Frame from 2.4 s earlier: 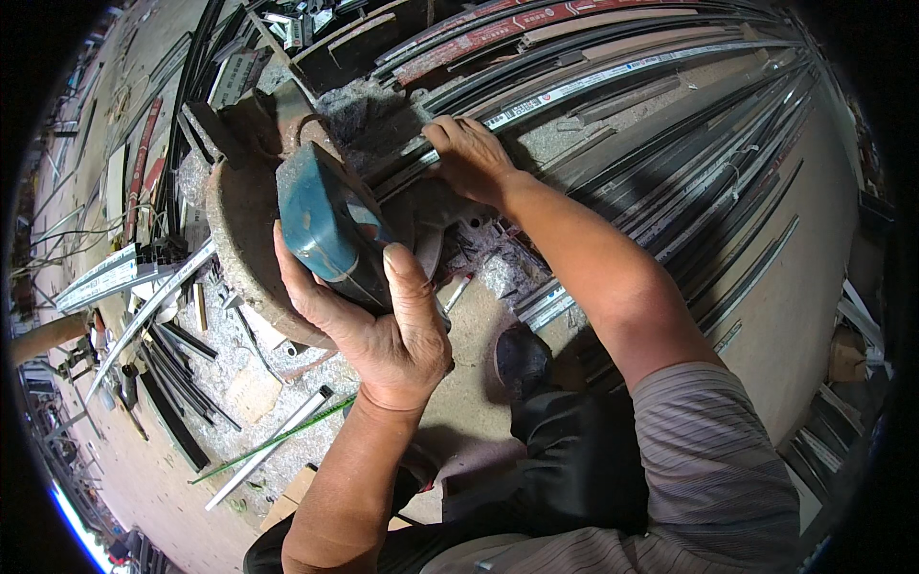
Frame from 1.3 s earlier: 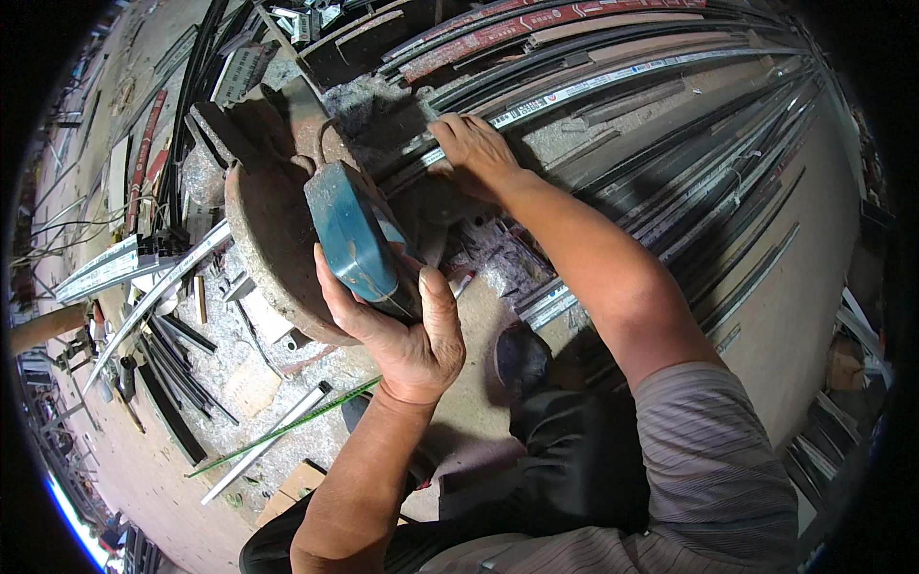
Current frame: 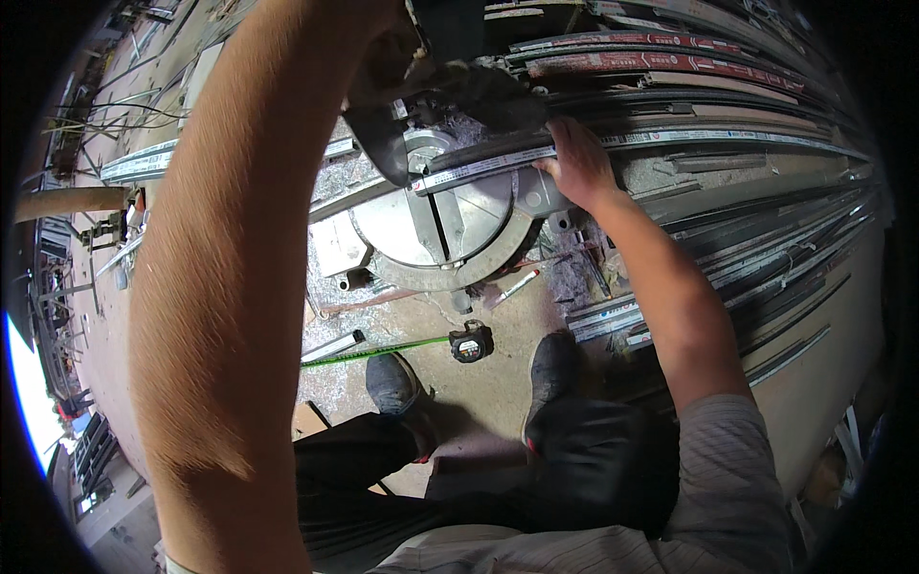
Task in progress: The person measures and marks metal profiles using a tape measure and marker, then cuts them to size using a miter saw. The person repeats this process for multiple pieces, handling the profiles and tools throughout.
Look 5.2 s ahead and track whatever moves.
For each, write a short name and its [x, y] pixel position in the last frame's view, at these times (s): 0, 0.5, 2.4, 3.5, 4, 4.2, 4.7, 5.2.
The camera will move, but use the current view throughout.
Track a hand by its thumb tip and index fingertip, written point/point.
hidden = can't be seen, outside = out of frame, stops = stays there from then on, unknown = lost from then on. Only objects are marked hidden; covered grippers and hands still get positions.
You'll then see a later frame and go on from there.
miter saw with blue handle: [409, 72] [369, 55] [390, 47] stops
long metal profile with printed film: [639, 139] [639, 141] [644, 166] [641, 166] [638, 167] [627, 176] [505, 214] [474, 223]
left hand: outside outside [406, 233]/[405, 223] [255, 200]/[264, 206] [375, 307]/[374, 298] [380, 302]/[379, 293] [368, 286]/[359, 255] [327, 285]/[323, 270]
right hand: [538, 161]/[549, 122] [544, 163]/[555, 125] [568, 193]/[568, 167] [565, 192]/[563, 169] [581, 187]/[574, 164] [569, 199]/[562, 176] [442, 252]/[436, 229] [361, 277]/[353, 254]

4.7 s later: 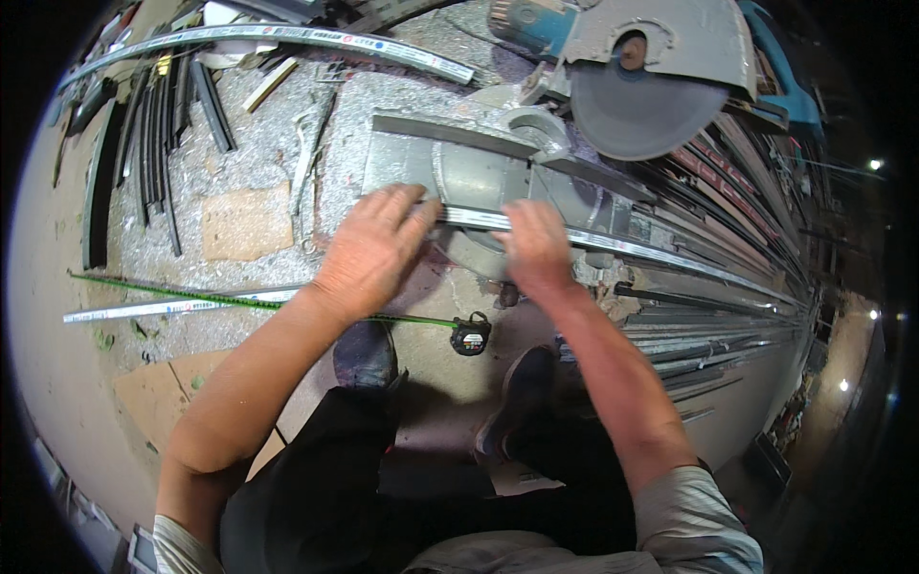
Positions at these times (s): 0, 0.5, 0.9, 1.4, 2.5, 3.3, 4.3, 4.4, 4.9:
long metal profile with printed film: [610, 244] [565, 232] [493, 215] [441, 208] [429, 190] [399, 186] [388, 184] stops
black tape measure with green tape: [470, 334] [470, 334] [470, 334] [470, 334] [470, 334] [473, 336] [572, 278] [576, 271] [581, 241]
left hand: [417, 241]/[434, 202] [341, 214]/[345, 193] [234, 205]/[236, 182] [186, 207]/[189, 185] [275, 188]/[275, 172] [292, 198]/[288, 157] [327, 194]/[307, 164] [328, 193]/[308, 164] [332, 224]/[315, 167]
right hand: [495, 236]/[507, 213] [396, 224]/[405, 193] [521, 239]/[536, 205] [576, 241]/[583, 217] [415, 235]/[412, 203] [467, 354]/[468, 313] [560, 282]/[554, 267] [566, 273]/[559, 259] [572, 243]/[566, 231]

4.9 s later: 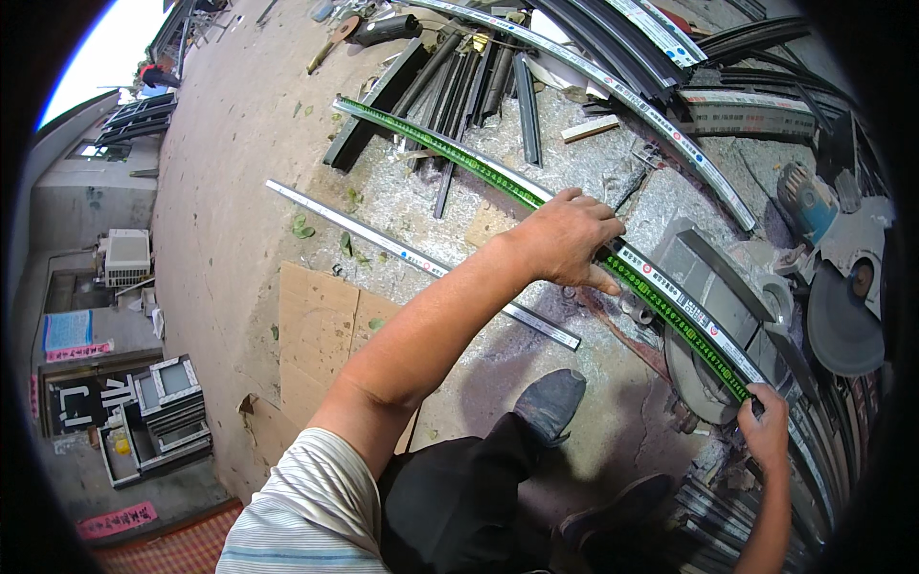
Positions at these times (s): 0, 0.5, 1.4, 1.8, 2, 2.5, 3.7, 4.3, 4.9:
long metal profile with printed film: [668, 287] [670, 288] [717, 329] [718, 333] [717, 331] [721, 335] [721, 339] [716, 334] [731, 343]
black tape measure with green tape: [755, 406] [757, 388] [748, 379] [746, 376] [746, 373] [743, 368] [743, 368] [739, 365] [735, 360]
left hand: [611, 290]/[616, 232] [594, 258]/[608, 231] [582, 239]/[601, 222] [580, 237]/[600, 222] [580, 237]/[597, 221] [575, 231]/[594, 217] [573, 231]/[591, 218] [572, 243]/[589, 217] [680, 381]/[721, 349]
right hand: [750, 404]/[751, 392] [750, 385]/[751, 373] [741, 373]/[744, 369] [740, 373]/[745, 367] [740, 370]/[751, 359] [734, 364]/[747, 359] [733, 367]/[743, 364] [732, 364]/[740, 359] [731, 359]/[740, 356]

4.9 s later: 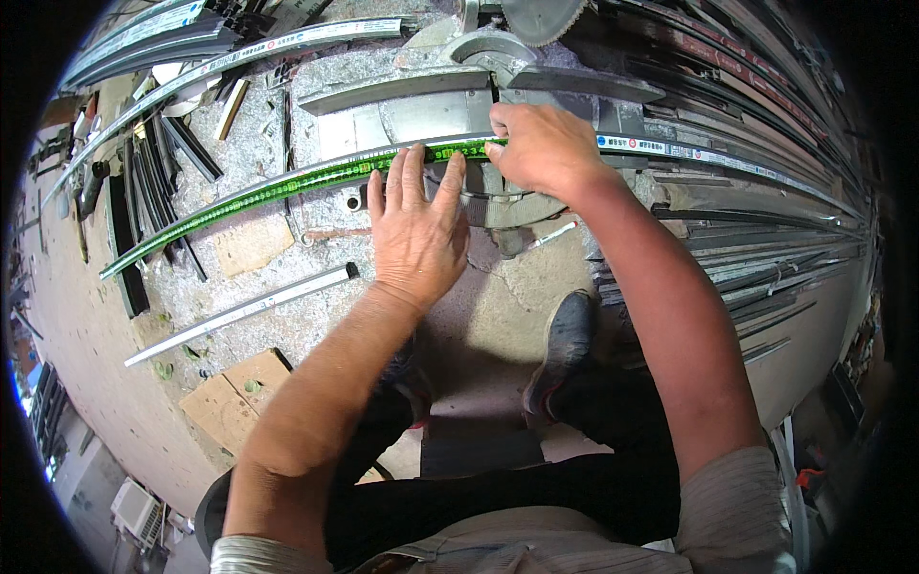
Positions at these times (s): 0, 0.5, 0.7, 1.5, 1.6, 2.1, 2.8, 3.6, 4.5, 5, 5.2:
black tape measure with green tape: [508, 143] [508, 142] [510, 142] [511, 140] [511, 140] [510, 140] [510, 141] [536, 149] stops
white marker with red end: [554, 234] [554, 234] [554, 234] [554, 234] [554, 234] [554, 234] [554, 234] [554, 234] [574, 232] [530, 207] [524, 203]
left hand: [459, 217]/[462, 153] [482, 208]/[466, 144] stops
right hand: [494, 149]/[509, 135] [497, 150]/[505, 132] [498, 151]/[507, 132] [496, 152]/[511, 136] [495, 154]/[514, 138] [496, 153]/[515, 139] [496, 151]/[511, 134] [591, 172]/[602, 173] [570, 230]/[571, 235] [506, 211]/[514, 202] [496, 211]/[504, 202]

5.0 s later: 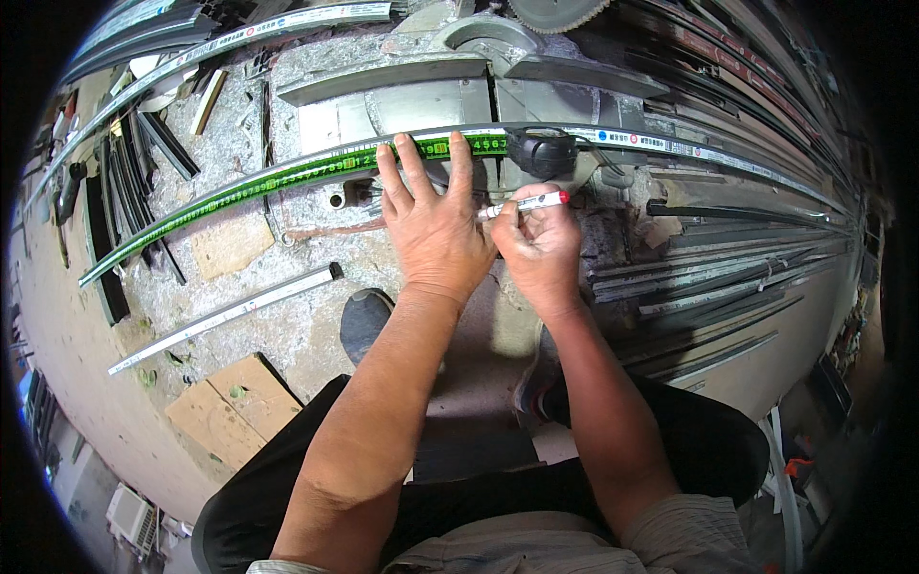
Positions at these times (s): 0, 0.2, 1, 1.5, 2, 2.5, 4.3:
long metal profile with printed film: [481, 128] [480, 127] [475, 129] [471, 128] [444, 131] stops
white marker with red end: [526, 204] [518, 199] [587, 164] [512, 117] [490, 116] stops
right hand: [501, 208]/[509, 199] [489, 208]/[498, 198] [563, 155]/[564, 159] [497, 129]/[493, 116] [477, 136]/[468, 117] stops

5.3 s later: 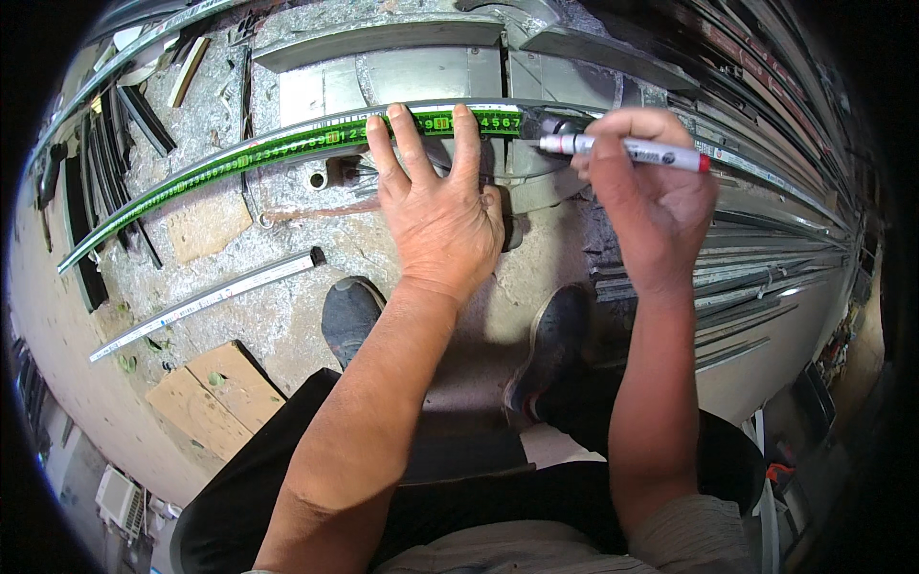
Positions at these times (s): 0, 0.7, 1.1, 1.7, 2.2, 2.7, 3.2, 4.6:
black tape measure with green tape: [554, 125] [554, 125] [554, 125] [554, 125] [554, 125] [547, 147] [438, 292] [441, 231]
white marker with red end: [625, 149] [538, 192] [527, 188] [565, 228] hidden hidden hidden hidden
left hand: [480, 189]/[466, 108] [487, 184]/[464, 108] [491, 183]/[461, 109] [481, 194]/[464, 106] [482, 194]/[464, 107] [453, 159]/[425, 88] [260, 135]/[240, 126] [235, 171]/[223, 155]
right hand: [586, 141]/[585, 130] [508, 199]/[514, 194] [493, 194]/[503, 190] [572, 215]/[563, 231] [559, 151]/[604, 115] [516, 151]/[541, 114] [420, 297]/[445, 262] [690, 158]/[689, 128]

